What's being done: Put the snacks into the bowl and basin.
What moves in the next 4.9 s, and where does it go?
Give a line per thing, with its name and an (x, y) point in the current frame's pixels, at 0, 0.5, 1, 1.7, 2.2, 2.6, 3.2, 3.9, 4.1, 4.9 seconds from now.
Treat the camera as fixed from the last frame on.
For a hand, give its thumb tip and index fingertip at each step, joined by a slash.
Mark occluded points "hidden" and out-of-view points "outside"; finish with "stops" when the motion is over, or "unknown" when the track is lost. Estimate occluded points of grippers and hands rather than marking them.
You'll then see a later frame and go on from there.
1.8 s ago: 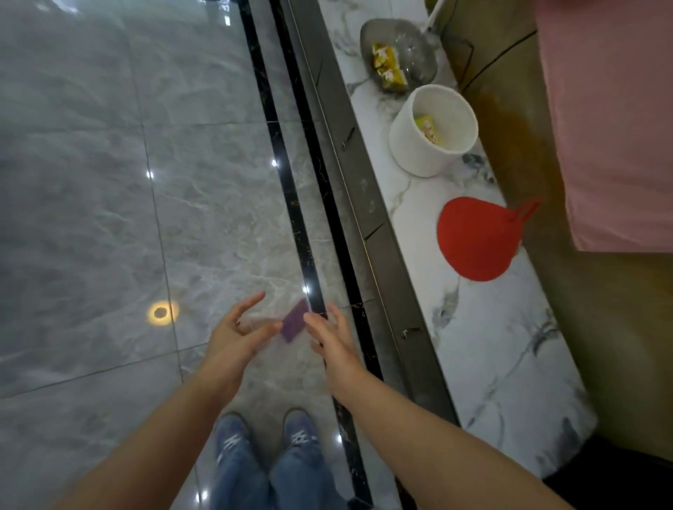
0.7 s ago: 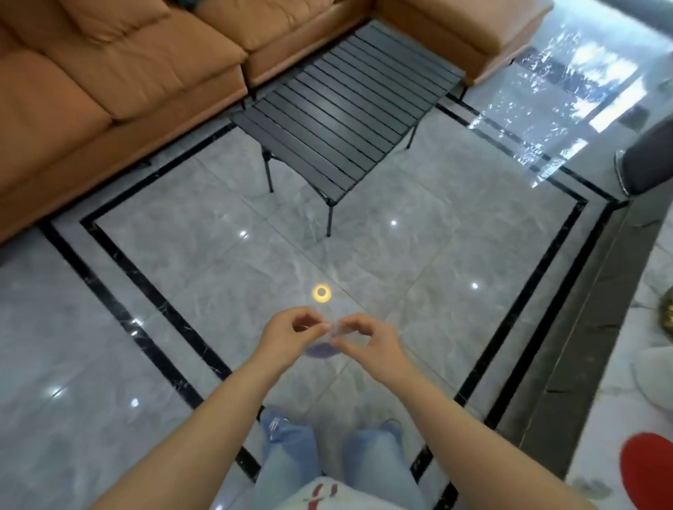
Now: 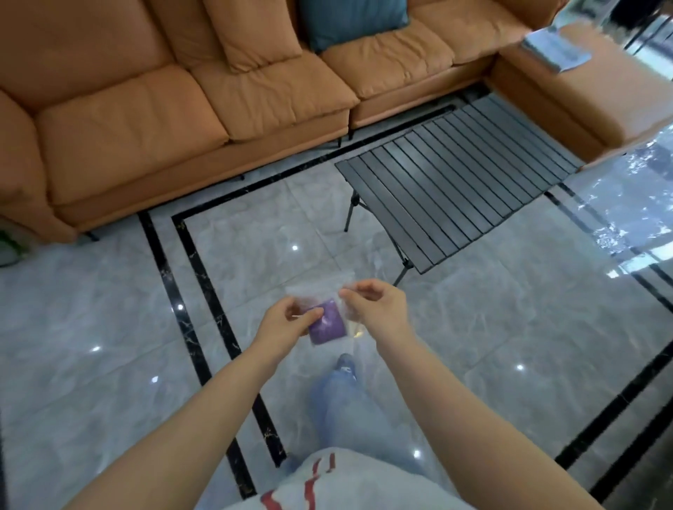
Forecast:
clear zip bag with purple packet: (327, 317) (320, 220) (278, 143) (284, 72) (299, 16) outside (374, 2) (417, 63) (411, 84) (394, 137)
left hand: (319, 311)/(313, 307) (314, 214)/(309, 214) (271, 142)/(273, 144) (278, 65)/(280, 69) (293, 8)/(295, 9) outside outside (408, 50)/(408, 56) (409, 74)/(409, 75) (392, 134)/(392, 134)
right hand: (340, 292)/(348, 292) (337, 197)/(338, 197) (289, 126)/(296, 124) (298, 61)/(301, 63) (323, 12)/(322, 16) outside (378, 2)/(379, 8) (419, 65)/(419, 62) (412, 86)/(414, 83) (398, 156)/(401, 156)

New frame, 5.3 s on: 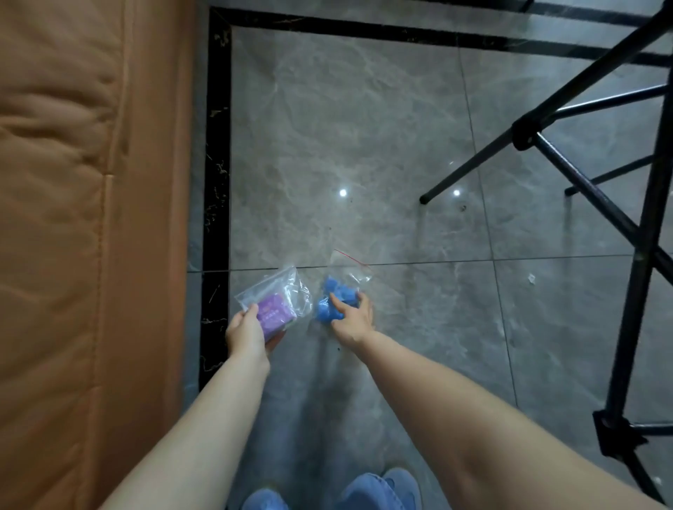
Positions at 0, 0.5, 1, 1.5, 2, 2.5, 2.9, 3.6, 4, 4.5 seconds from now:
clear zip bag with purple packet: (276, 306) (288, 299) (341, 508) hidden hidden hidden hidden hidden hidden hidden
clear zip bag of blue candies: (340, 295) (371, 328) outside hidden hidden hidden hidden hidden hidden hidden
left hand: (258, 306)/(263, 307) (265, 297)/(271, 299) (270, 477)/(297, 494) unknown
right hand: (337, 324)/(329, 297) (373, 339)/(370, 319) outside unknown

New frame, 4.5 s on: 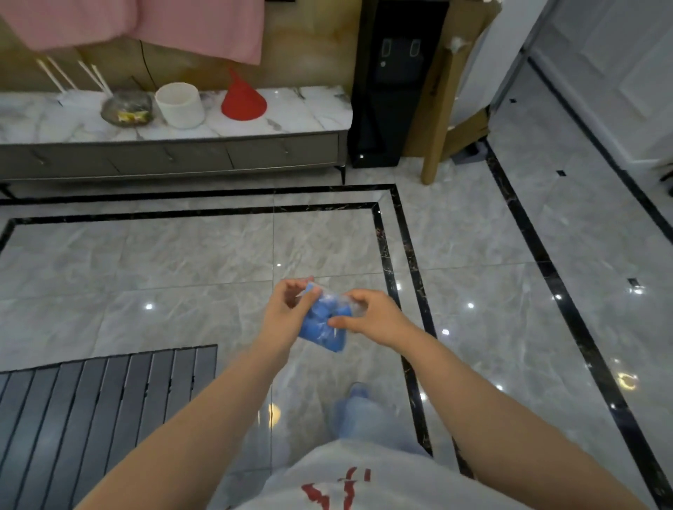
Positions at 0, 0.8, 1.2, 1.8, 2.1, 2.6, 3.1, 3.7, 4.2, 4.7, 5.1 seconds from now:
clear zip bag of blue candies: (325, 319) (268, 183) (232, 131) (215, 80) (194, 74) (164, 48) (161, 39) (164, 77) (185, 100) (191, 108) (188, 103)
left hand: (317, 289)/(310, 289) (251, 179)/(250, 187) (219, 128)/(218, 137) (206, 83)/(204, 86) (183, 71)/(183, 78) (154, 44)/(155, 52) (155, 36)/(158, 42) (160, 75)/(158, 82) (178, 98)/(177, 105) (184, 108)/(183, 114) (182, 107)/(186, 112)
right hand: (328, 325)/(338, 314) (280, 174)/(287, 174) (240, 127)/(250, 124) (221, 75)/(223, 72) (199, 71)/(201, 67) (169, 38)/(172, 49) (164, 30)/(167, 38) (170, 68)/(180, 76) (186, 82)/(198, 84) (186, 89)/(193, 85) (188, 103)/(192, 103)

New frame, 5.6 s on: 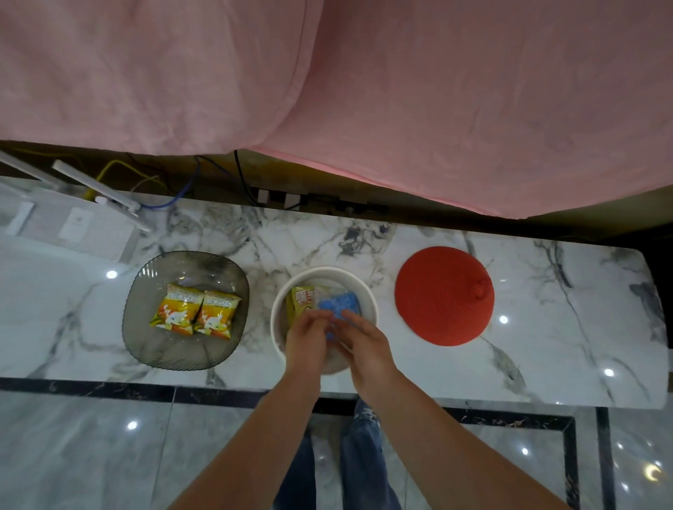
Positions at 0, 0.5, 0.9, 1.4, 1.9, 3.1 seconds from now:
red cone-shaped lid: (445, 295) (445, 295) (445, 295) (452, 291) (356, 305) (326, 318)
left hand: (323, 322)/(333, 316) (383, 326)/(390, 321) (427, 320)/(432, 320) (404, 326)/(408, 320) (324, 327)/(313, 321) (322, 371)/(295, 284)
right hand: (338, 330)/(337, 316) (412, 317)/(413, 306) (479, 299)/(497, 291) (533, 262)/(519, 263) (415, 298)/(395, 278) (312, 348)/(337, 289)

